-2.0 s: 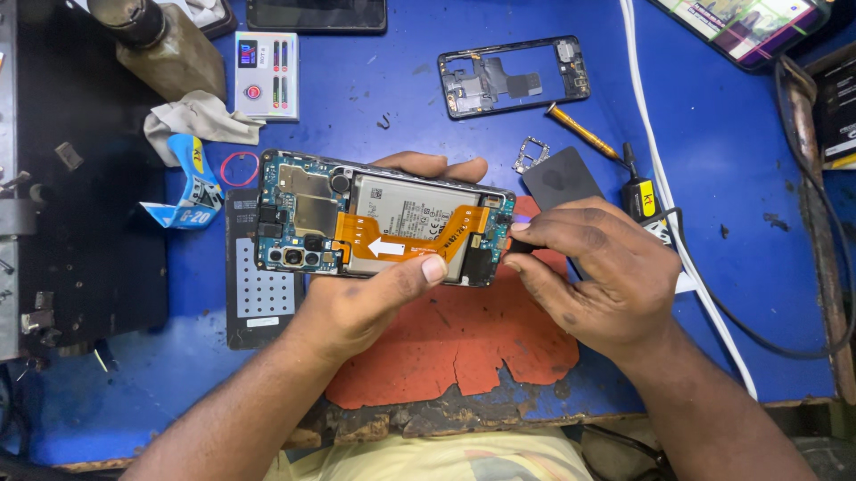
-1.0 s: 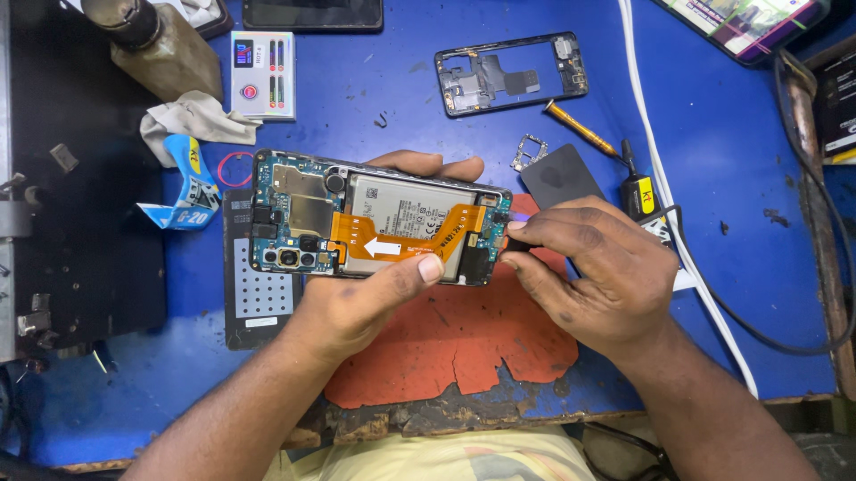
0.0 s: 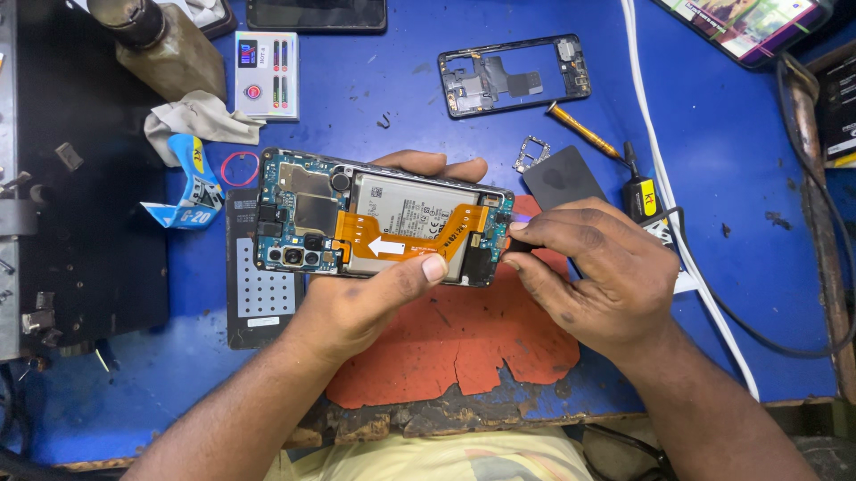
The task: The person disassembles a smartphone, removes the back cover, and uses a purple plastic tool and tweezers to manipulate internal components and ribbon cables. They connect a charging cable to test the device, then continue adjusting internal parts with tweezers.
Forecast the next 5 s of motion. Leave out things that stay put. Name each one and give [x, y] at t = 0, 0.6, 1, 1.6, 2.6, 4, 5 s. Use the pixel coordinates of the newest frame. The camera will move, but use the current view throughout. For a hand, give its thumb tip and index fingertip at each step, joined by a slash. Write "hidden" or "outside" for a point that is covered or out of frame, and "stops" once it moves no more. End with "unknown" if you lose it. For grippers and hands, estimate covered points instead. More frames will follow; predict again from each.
opened smartphone with orange ribbon cable: [384, 219] [383, 216] [383, 216] [446, 190] [381, 170] [474, 278] [469, 273]
black charging cable: [521, 245] [520, 245] [519, 246] [571, 244] [496, 230] [487, 144] [487, 144]
left hand: [439, 264]/[433, 157] [439, 262]/[433, 156] [437, 262]/[432, 156] [477, 275]/[442, 164] [431, 208]/[433, 203] [419, 209]/[427, 138] [488, 294]/[508, 236]

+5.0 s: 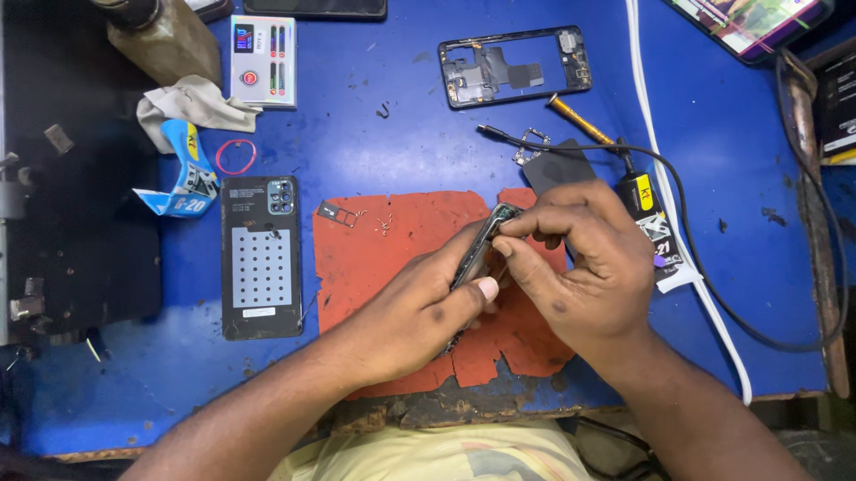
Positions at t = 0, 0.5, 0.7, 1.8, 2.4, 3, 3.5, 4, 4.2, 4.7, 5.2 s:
opened smartphone with orange ribbon cable: [471, 267] [481, 272] [480, 273] [456, 293] [450, 302] [443, 311] [442, 315] [437, 308] [440, 315] [433, 336] [421, 327]
metal tweezers: hidden hidden hidden hidden hidden hidden hidden hidden hidden [581, 302] [637, 262]
left hand: [490, 290]/[510, 230] [500, 294]/[513, 216] [499, 296]/[513, 219] [474, 252]/[500, 257] [458, 234]/[494, 293] [466, 244]/[484, 306] [468, 245]/[487, 305] [455, 228]/[492, 297] [486, 282]/[493, 283] [430, 334]/[442, 308] [475, 387]/[459, 277]
right hand: [502, 240]/[517, 220] [511, 243]/[525, 229] [512, 244]/[528, 230] [511, 252]/[527, 235] [503, 265]/[503, 247] [491, 275]/[490, 252] [491, 279]/[491, 255] [510, 311]/[512, 296] [511, 362]/[508, 347] [706, 184]/[716, 178] [626, 284]/[637, 273]

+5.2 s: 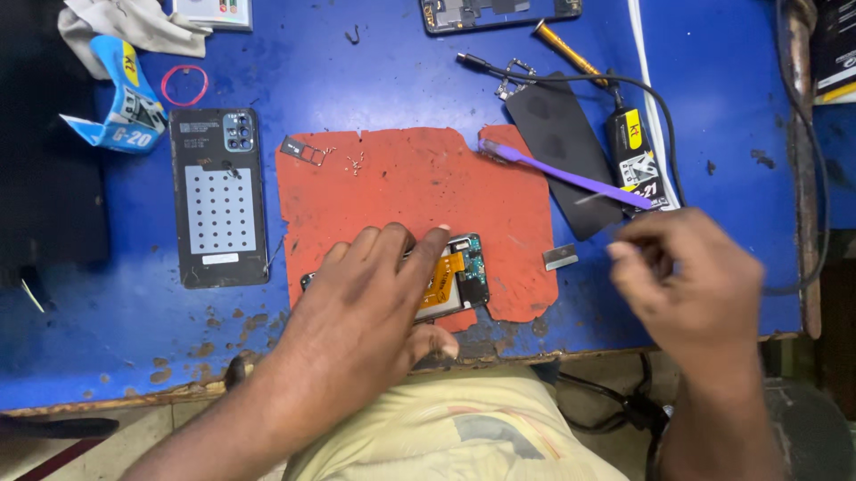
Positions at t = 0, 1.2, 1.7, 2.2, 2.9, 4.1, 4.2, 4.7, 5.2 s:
metal tweezers: [629, 214] [577, 250] [559, 230] [567, 206] [689, 260] [634, 313] [637, 314] [550, 350] [521, 341]
left hand: [455, 345]/[439, 230] [451, 329]/[445, 242] [446, 326]/[447, 241] [447, 334]/[440, 237] [453, 320]/[450, 249] [451, 274]/[475, 253] [440, 291]/[483, 249] [472, 314]/[472, 269] [451, 311]/[467, 261]
right hand: [615, 237]/[626, 226] [538, 255]/[555, 242] [536, 240]/[543, 227] [532, 219]/[544, 204] [641, 260]/[693, 232] [582, 303]/[613, 290] [584, 302]/[612, 287] [527, 338]/[536, 338] [506, 343]/[509, 339]

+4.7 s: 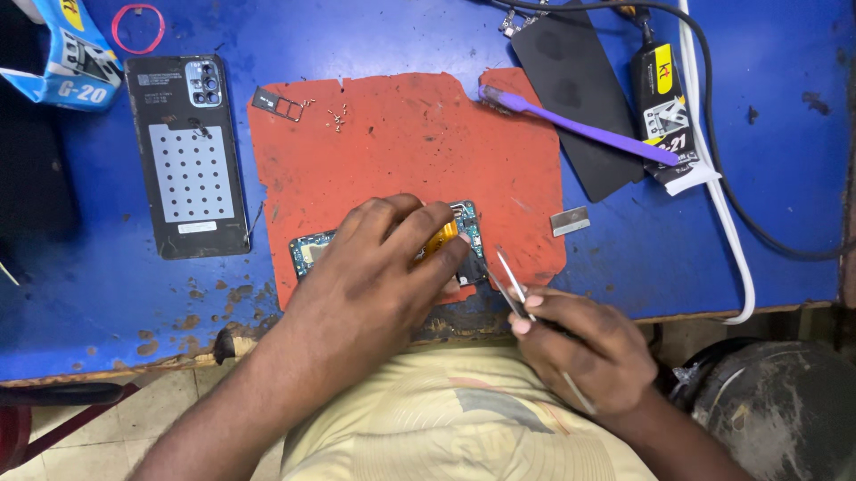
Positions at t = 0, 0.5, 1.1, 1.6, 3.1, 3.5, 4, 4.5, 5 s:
opened smartphone with orange ribbon cable: [388, 254] [386, 253] [387, 256] [390, 253] [408, 270] [408, 271] [409, 274] [408, 273] [392, 268]
metal tweezers: [542, 334] [513, 322] [502, 303] [622, 277] [608, 256] [613, 258] [589, 248] [599, 249] [665, 264]
left hand: [457, 295]/[458, 246] [435, 291]/[453, 237] [433, 293]/[448, 236] [433, 309]/[447, 222] [443, 320]/[452, 247] [444, 322]/[452, 248] [444, 329]/[467, 246] [445, 329]/[480, 251] [430, 313]/[464, 246]
right hand: [519, 319]/[527, 321] [497, 323]/[500, 321] [484, 317]/[483, 314] [592, 273]/[613, 261] [574, 261]/[589, 237] [579, 266]/[595, 238] [565, 254]/[576, 238] [572, 252]/[586, 234] [608, 252]/[643, 246]

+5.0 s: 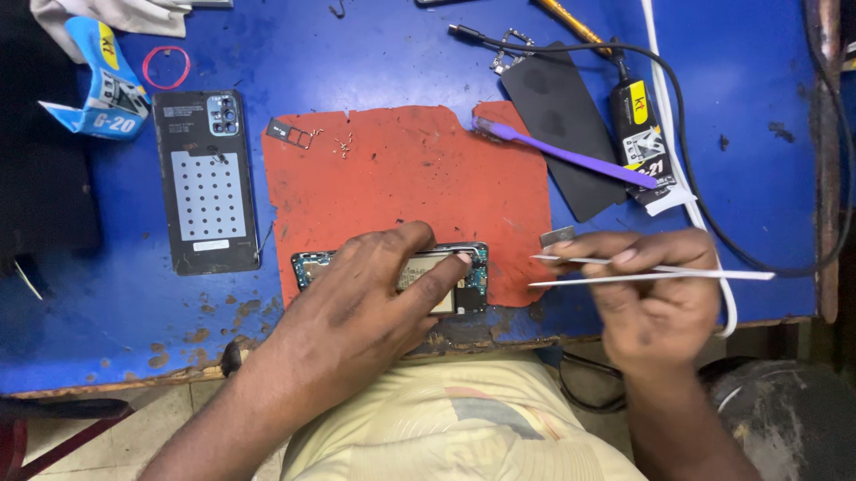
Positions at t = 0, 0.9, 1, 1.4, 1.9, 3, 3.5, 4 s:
metal tweezers: [651, 277] [581, 281] [582, 247] [561, 201] [555, 312] [569, 277] [554, 294] [555, 201]
left hand: [429, 327]/[459, 261] [427, 318]/[458, 261] [423, 314]/[458, 261] [421, 313]/[454, 262] [422, 321]/[446, 259] [423, 322]/[453, 252] [418, 312]/[453, 253] [416, 313]/[456, 258]
right hand: [598, 265]/[630, 259] [523, 267]/[545, 256] [535, 255]/[547, 242] [542, 225]/[534, 210] [506, 284]/[515, 274] [513, 266]/[529, 255] [502, 275]/[511, 262] [533, 234]/[522, 221]

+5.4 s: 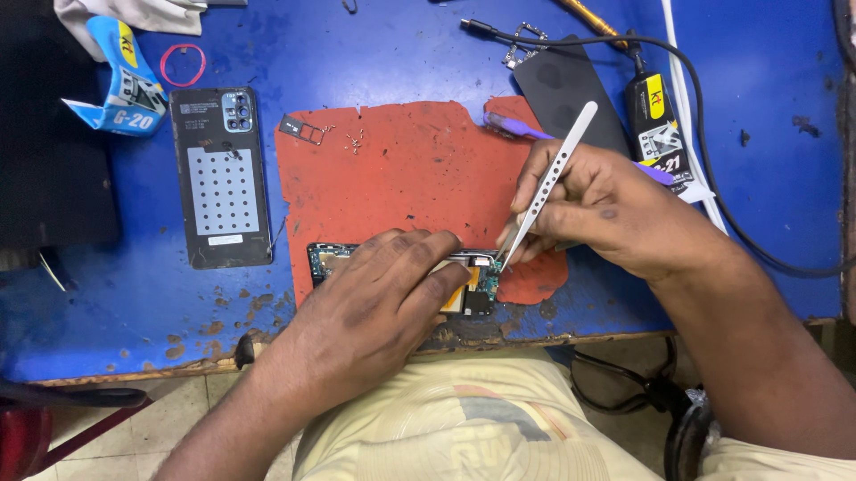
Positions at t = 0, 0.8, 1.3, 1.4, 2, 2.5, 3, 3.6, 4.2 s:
metal tweezers: [548, 184] [540, 186] [547, 186] [549, 187] [552, 196] [556, 194] [564, 198] [583, 208] [571, 216]
left hand: [438, 311]/[456, 266] [438, 308]/[454, 276] [447, 299]/[450, 270] [448, 296]/[452, 268] [441, 303]/[462, 274] [427, 319]/[473, 287] [432, 317]/[472, 285] [432, 319]/[469, 284] [426, 324]/[469, 290]
right hand: [531, 210]/[528, 207] [529, 207]/[523, 204] [533, 208]/[528, 206] [536, 209]/[529, 206] [530, 220]/[528, 212] [543, 215]/[530, 206] [544, 219]/[541, 204] [555, 229]/[554, 215] [554, 236]/[549, 223]

